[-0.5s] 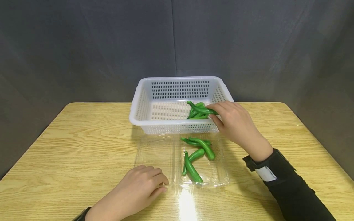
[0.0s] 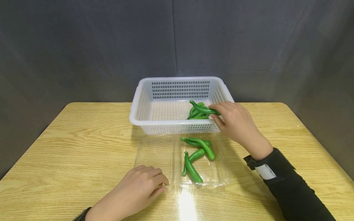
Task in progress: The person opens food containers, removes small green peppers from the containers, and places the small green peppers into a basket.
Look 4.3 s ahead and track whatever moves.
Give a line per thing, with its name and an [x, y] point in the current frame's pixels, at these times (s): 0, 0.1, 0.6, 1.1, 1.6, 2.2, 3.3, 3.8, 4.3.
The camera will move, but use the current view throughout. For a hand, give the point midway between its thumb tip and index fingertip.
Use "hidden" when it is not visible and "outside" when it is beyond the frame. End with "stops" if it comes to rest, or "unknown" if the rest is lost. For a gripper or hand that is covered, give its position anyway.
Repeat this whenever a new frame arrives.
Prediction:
small green pepper: [204, 110] [205, 110] [208, 110] [211, 113] [211, 117] stops
right hand: [210, 111] [210, 111] [212, 111] [213, 112] [214, 111] [213, 110] [204, 119] [201, 125] [199, 133]

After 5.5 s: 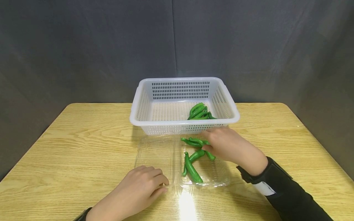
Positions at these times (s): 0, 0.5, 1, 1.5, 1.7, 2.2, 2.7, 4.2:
small green pepper: [202, 144] [202, 144] [202, 144] [201, 145] [201, 145] [201, 144] [200, 144] [195, 143]
right hand: [199, 140] [200, 143] [201, 148] [198, 146] [198, 145] [197, 144] [196, 140] [193, 137]

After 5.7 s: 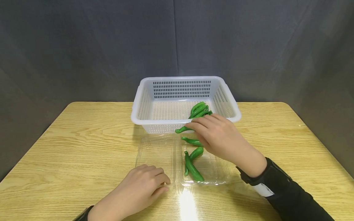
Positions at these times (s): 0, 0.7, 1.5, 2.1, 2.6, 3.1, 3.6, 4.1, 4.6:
small green pepper: [192, 129] [199, 121] [205, 115] [209, 115] [211, 114] [214, 114] [216, 116] stops
right hand: [191, 127] [198, 119] [205, 114] [207, 113] [210, 113] [213, 112] [213, 112] [213, 111] [208, 113]

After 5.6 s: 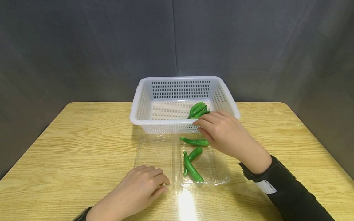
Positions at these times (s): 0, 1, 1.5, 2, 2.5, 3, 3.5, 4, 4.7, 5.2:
right hand: [197, 126] [193, 139] [192, 143] [192, 149] [190, 153] [190, 157] [188, 163] [187, 166] [187, 168] [190, 164]

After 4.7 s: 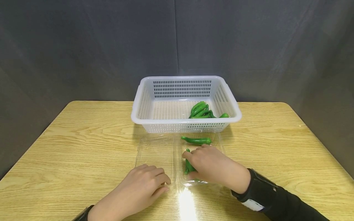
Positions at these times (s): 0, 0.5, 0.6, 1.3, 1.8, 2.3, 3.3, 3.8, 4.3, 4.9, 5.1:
small green pepper: [193, 166] [193, 164] [193, 163] [196, 156] [197, 151] [192, 144] [191, 131] [195, 125] [199, 121] [202, 119] [202, 119]
right hand: [188, 167] [191, 163] [192, 163] [191, 156] [193, 149] [190, 142] [191, 129] [195, 124] [199, 121] [201, 119] [202, 119]

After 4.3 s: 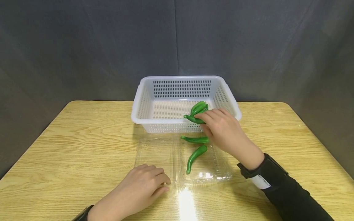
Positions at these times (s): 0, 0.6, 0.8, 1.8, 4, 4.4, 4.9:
small green pepper: [199, 121] [202, 119] [202, 119] [207, 115] hidden hidden hidden
right hand: [198, 121] [201, 119] [202, 119] [206, 115] [203, 118] [200, 123] [196, 131]

